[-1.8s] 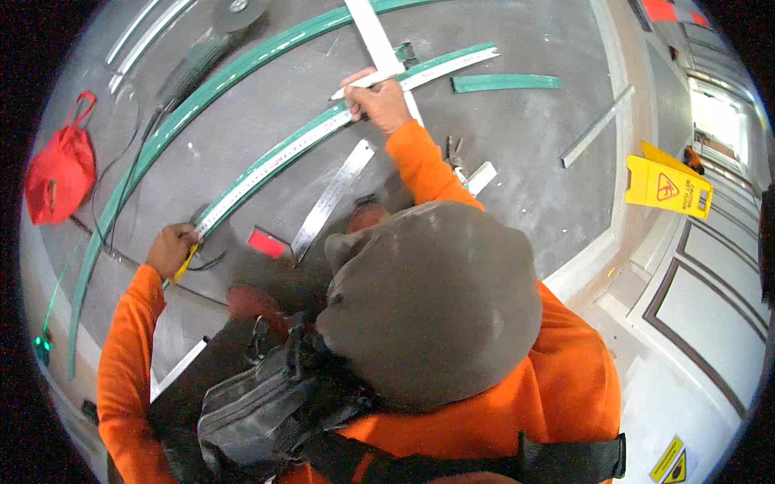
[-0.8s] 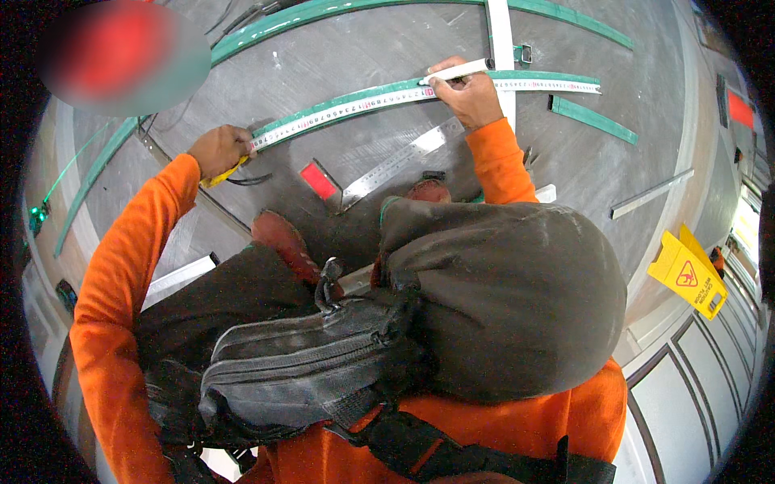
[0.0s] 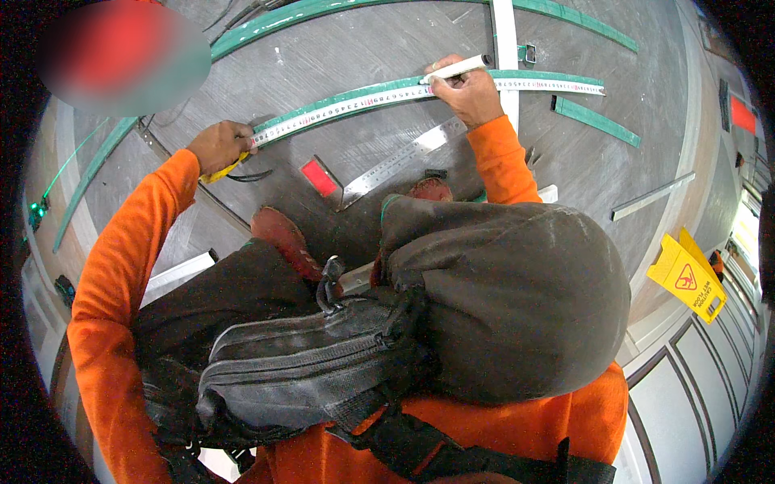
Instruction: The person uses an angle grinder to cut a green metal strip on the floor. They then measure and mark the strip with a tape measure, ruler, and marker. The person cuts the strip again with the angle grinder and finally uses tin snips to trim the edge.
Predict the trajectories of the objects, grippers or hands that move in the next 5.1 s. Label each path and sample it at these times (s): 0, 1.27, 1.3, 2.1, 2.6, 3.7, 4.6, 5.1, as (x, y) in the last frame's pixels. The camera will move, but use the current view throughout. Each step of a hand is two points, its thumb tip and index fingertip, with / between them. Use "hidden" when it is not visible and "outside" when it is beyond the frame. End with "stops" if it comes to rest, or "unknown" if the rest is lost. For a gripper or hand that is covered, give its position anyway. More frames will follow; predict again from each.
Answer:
yellow tape measure: (230, 166) (231, 165) (231, 166) (232, 165) (231, 165) (246, 186) (232, 177) (236, 171)
white marker pen: (455, 69) (456, 73) (456, 72) (471, 73) (474, 71) (542, 102) stops
left hand: (251, 145)/(248, 152) (252, 145)/(249, 150) (251, 145)/(249, 150) (252, 145)/(248, 152) (251, 146)/(247, 152) (235, 165)/(233, 169) (241, 159)/(238, 163) (238, 156)/(234, 159)
right hand: (430, 81)/(432, 74) (431, 81)/(433, 74) (432, 81)/(433, 74) (443, 81)/(447, 74) (453, 74)/(453, 67) (539, 88)/(526, 88) (534, 89)/(525, 93) (532, 90)/(523, 95)

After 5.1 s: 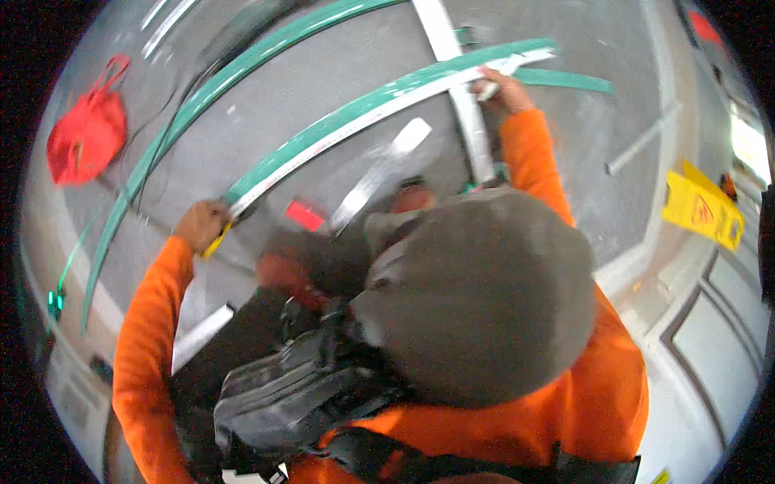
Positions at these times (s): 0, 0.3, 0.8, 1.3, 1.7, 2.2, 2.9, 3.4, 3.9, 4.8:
yellow tape measure: (218, 238) (225, 236) (219, 237) (212, 237) (238, 237) (250, 240) (267, 244) stops
white marker pen: (496, 80) (493, 74) (490, 70) (499, 72) (477, 86) (366, 195) (358, 210) (405, 148) (390, 157) (399, 157)
steel try square with red handle: (367, 186) (367, 186) (367, 186) (367, 186) (367, 186) (357, 193) (399, 154) (361, 75) (347, 93) (355, 97)
long green metal strip: (340, 116) (340, 116) (340, 116) (340, 116) (340, 116) (340, 116) (340, 116) (340, 116) (383, 110) (388, 108)
left hand: (226, 218)/(224, 221) (224, 217)/(222, 221) (227, 217)/(225, 222) (229, 216)/(227, 220) (263, 218)/(255, 207) (282, 249)/(268, 220) (316, 224)/(317, 213) (351, 137)/(339, 132) (353, 116)/(344, 120) (366, 109)/(359, 120)
right hand: (479, 65)/(473, 73) (475, 62)/(471, 70) (475, 60)/(474, 67) (479, 58)/(480, 69) (444, 95)/(445, 103) (371, 193)/(357, 176) (368, 186)/(364, 179) (387, 142)/(381, 150) (371, 147)/(362, 153) (380, 148)/(371, 153)

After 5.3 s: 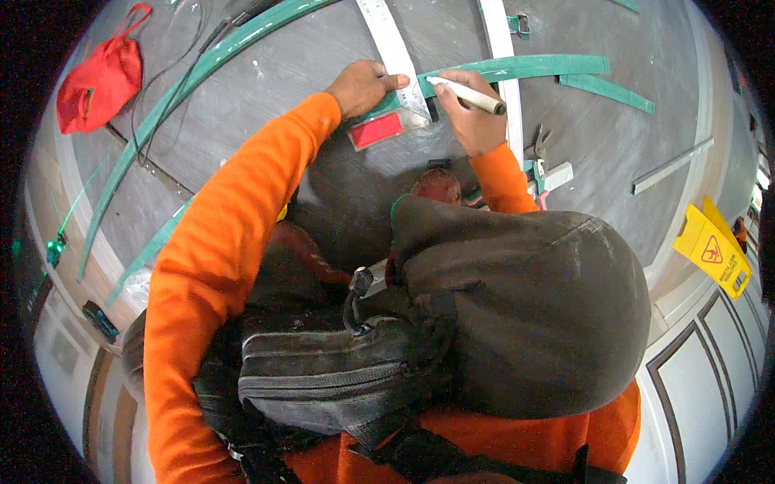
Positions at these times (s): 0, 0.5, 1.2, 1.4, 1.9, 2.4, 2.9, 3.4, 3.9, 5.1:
white marker pen: (466, 94) (460, 84) (482, 108) (452, 128) (430, 135) (432, 134) (437, 131) (442, 93) (438, 124) (433, 99)
long green metal strip: (426, 83) (388, 101) (431, 85) (426, 85) (417, 87) (417, 87) (415, 87) (373, 103) (419, 87) (436, 70)
left hand: (407, 81)/(394, 85) (410, 81)/(393, 83) (408, 69)/(399, 76) (394, 73)/(386, 77) (393, 73)/(387, 75) (395, 77)/(388, 77) (388, 76)/(379, 76) (391, 73)/(378, 74) (395, 77)/(385, 75) (398, 67)/(394, 69)
right hand: (441, 86)/(444, 78) (432, 83)/(437, 77) (451, 109)/(452, 109) (433, 125)/(426, 131) (408, 129)/(399, 134) (412, 128)/(402, 134) (420, 124)/(418, 135) (421, 89)/(421, 81) (423, 121)/(421, 122) (412, 102)/(405, 105)

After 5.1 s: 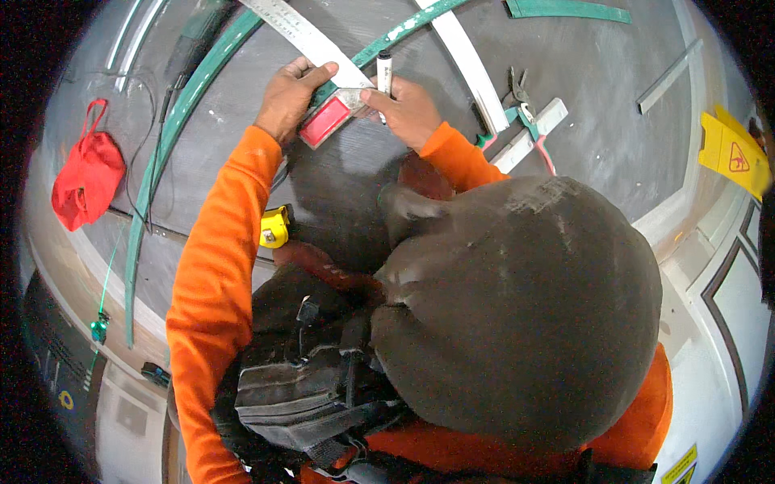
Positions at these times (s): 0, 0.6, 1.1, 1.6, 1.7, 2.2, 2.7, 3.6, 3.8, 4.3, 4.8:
white marker pen: (384, 82) (389, 85) (425, 57) (397, 59) (400, 61) (394, 100) (374, 108) (423, 76) (389, 74) (419, 81) (398, 117)
long green metal strip: (367, 54) (369, 55) (369, 57) (330, 90) (329, 89) (354, 66) (356, 66) (360, 63) (377, 48) (363, 63) (364, 68)
left hand: (335, 66)/(335, 68) (336, 63)/(338, 64) (342, 63)/(339, 68) (339, 62)/(338, 66) (339, 61)/(338, 65) (326, 72)/(327, 77) (327, 70)/(327, 77) (328, 72)/(319, 74) (329, 71)/(317, 74) (332, 71)/(325, 71) (342, 91)/(333, 92)
right hand: (362, 93)/(361, 97) (370, 86)/(366, 92) (392, 56)/(390, 49) (367, 66)/(366, 53) (370, 66)/(370, 55) (375, 106)/(380, 116) (354, 106)/(350, 123) (386, 79)/(386, 71) (363, 78)/(361, 62) (384, 86)/(381, 75) (364, 115)/(361, 118)

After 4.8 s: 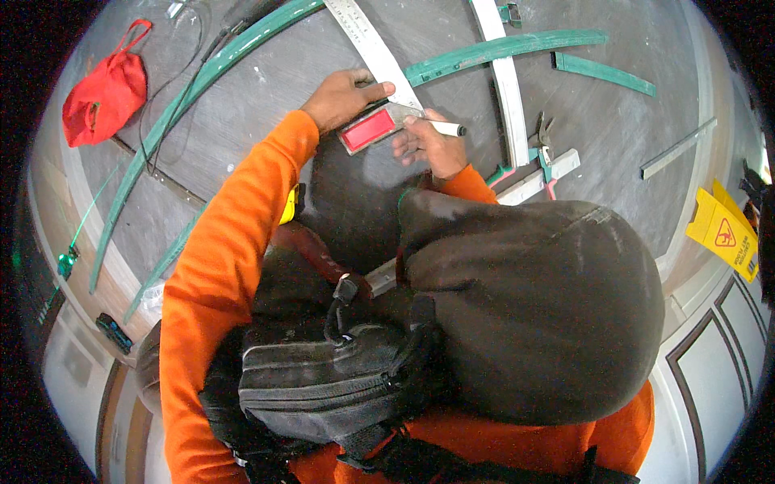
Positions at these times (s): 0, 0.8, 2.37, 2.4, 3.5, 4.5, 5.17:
white marker pen: (436, 127) (433, 134) (467, 112) (468, 116) (452, 117) (457, 86) (480, 111)
steel try square with red handle: (384, 65) (388, 73) (389, 74) (389, 74) (401, 70) stops
long green metal strip: (419, 74) (421, 82) (420, 83) (421, 84) (430, 77) (393, 102) (430, 79)
left hand: (395, 87)/(382, 87) (395, 88)/(389, 86) (393, 89)/(381, 82) (393, 89)/(382, 83) (407, 83)/(388, 77) stops
right hand: (407, 116)/(401, 119) (408, 123)/(401, 127) (445, 111)/(444, 109) (445, 113)/(444, 113) (436, 111)/(431, 109) (436, 80)/(440, 70) (464, 104)/(465, 112)

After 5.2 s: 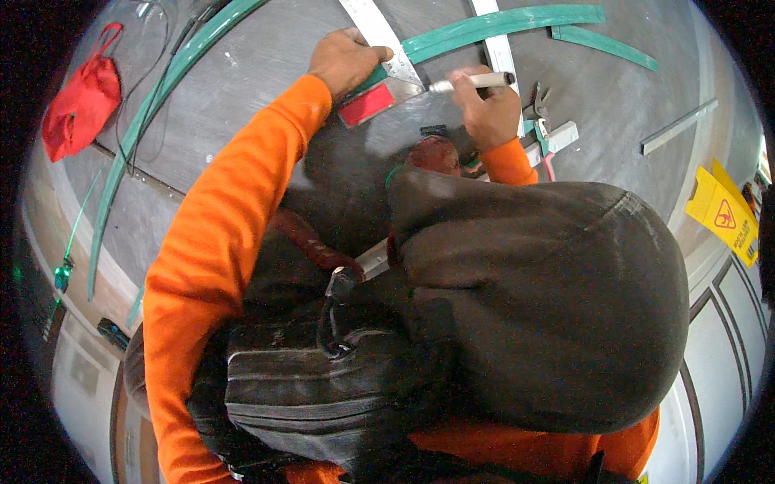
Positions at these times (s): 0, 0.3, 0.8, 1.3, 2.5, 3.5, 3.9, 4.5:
white marker pen: (472, 82) (426, 99) (416, 101) (415, 93) (475, 81) (430, 87) (485, 77) (473, 68)
steel try square with red handle: (386, 44) (384, 43) (365, 50) (372, 36) (379, 38) (390, 33) stops
long green metal strip: (417, 50) (416, 49) (400, 50) (407, 44) (413, 44) (421, 41) stops
left hand: (390, 53)/(373, 51) (380, 64)/(368, 57) (347, 89)/(347, 62) (374, 49)/(374, 52) (383, 47)/(375, 53) (390, 39)/(386, 49) (390, 40)/(377, 47) (389, 41)/(376, 50)
right hand: (455, 75)/(456, 84) (410, 94)/(405, 98) (395, 96)/(381, 94) (396, 84)/(383, 86) (450, 72)/(447, 70) (417, 75)/(400, 81) (469, 63)/(467, 69) (458, 60)/(454, 55)

